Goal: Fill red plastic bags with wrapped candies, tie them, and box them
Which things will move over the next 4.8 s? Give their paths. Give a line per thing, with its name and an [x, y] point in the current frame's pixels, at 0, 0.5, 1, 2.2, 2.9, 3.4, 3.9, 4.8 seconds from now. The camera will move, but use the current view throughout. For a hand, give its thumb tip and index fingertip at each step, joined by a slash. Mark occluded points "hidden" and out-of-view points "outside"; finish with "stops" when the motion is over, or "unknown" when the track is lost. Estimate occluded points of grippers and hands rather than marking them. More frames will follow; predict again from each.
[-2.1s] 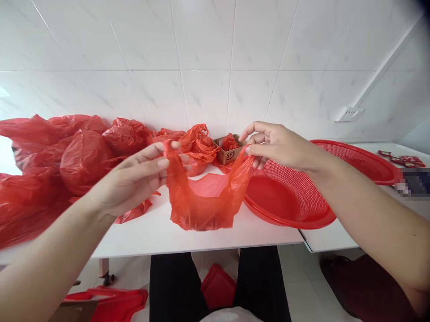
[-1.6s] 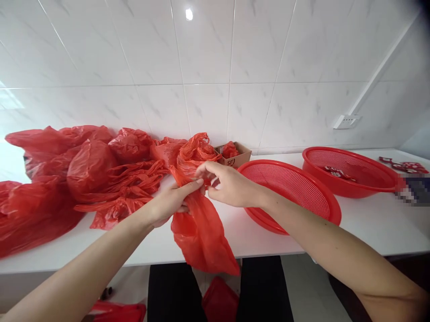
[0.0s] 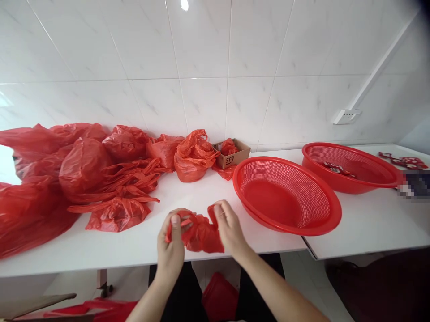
red plastic bag of candies: [200, 234] [202, 240] [204, 240] [207, 235] [195, 233] [202, 242] outside hidden
left hand: [174, 216]/[185, 214] [195, 228]/[202, 215] [198, 228]/[204, 214] [194, 221]/[198, 213] [164, 208]/[161, 222] [204, 236]/[211, 224] unknown
right hand: [219, 207]/[215, 214] [211, 220]/[206, 223] [209, 215]/[205, 221] [213, 210]/[212, 214] [225, 207]/[232, 222] [226, 207]/[234, 220] [210, 223]/[213, 231] outside

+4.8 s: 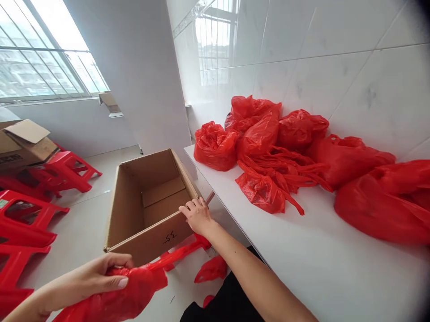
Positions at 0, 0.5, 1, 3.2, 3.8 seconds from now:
red plastic bag of candies: [118, 296] [133, 225] [188, 186] [191, 192] [210, 184]
small knotted red bag: [263, 191] [263, 191] [263, 191] [263, 191] [280, 183]
large open cardboard box: [151, 204] [175, 235] [187, 206] [205, 210] [202, 212]
left hand: [127, 277]/[122, 279] [143, 205]/[143, 210] [188, 182]/[186, 181] [190, 187]/[188, 185] [274, 177]/[280, 166]
right hand: [187, 217]/[181, 209] [221, 252]/[214, 254] [219, 249]/[214, 246] stops

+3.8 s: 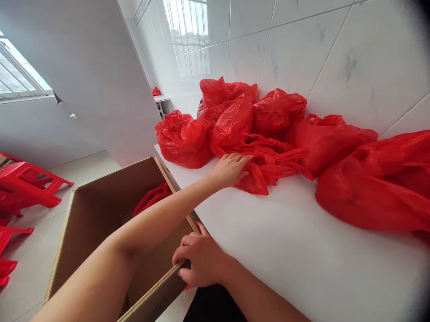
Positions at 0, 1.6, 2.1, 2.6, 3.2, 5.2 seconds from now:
small knotted red bag: [254, 178] hidden hidden [167, 206] hidden hidden
small knotted red bag: [272, 167] [272, 167] [272, 167] [272, 167] [265, 165] [165, 204]
large open cardboard box: [121, 241] [131, 238] [128, 236] [131, 236] [134, 229] [135, 235]

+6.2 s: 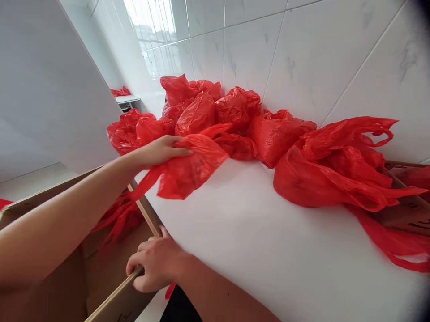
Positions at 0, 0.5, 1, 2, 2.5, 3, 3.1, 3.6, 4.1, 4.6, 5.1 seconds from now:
small knotted red bag: [190, 166] [74, 255] [130, 213] [126, 221] [123, 228] hidden hidden hidden hidden hidden hidden
small knotted red bag: [239, 147] [239, 147] [239, 147] [239, 147] [239, 147] [239, 150] [235, 153] [231, 160] [224, 152] [118, 185] [135, 244]
large open cardboard box: [81, 255] [58, 290] [68, 272] [59, 277] [66, 253] [74, 230] [67, 233] [60, 248] [64, 247] [55, 300] [57, 285]
left hand: [194, 151]/[194, 153] [96, 238]/[103, 237] [142, 222]/[142, 216] unknown

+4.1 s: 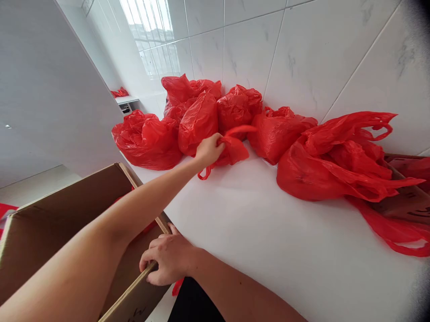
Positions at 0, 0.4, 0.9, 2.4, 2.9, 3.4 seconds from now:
small knotted red bag: [228, 150] [132, 184] [148, 243] hidden hidden [135, 229]
large open cardboard box: [81, 246] [76, 295] [76, 281] [75, 279] [76, 276] [74, 280]
left hand: [222, 145]/[223, 144] [124, 163]/[129, 161] [151, 228]/[150, 227] unknown

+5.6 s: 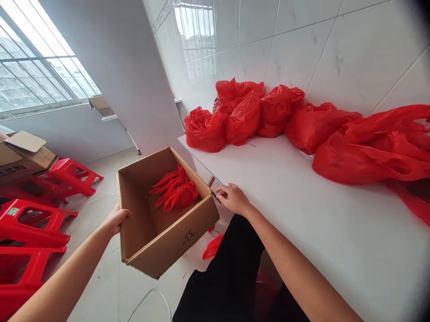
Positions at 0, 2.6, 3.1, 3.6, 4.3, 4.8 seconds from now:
empty red plastic bag: hidden [419, 127] [396, 128] outside outside outside
left hand: [137, 205]/[136, 205] [378, 144]/[378, 126] [369, 128]/[372, 116] outside [417, 203]/[416, 188] outside

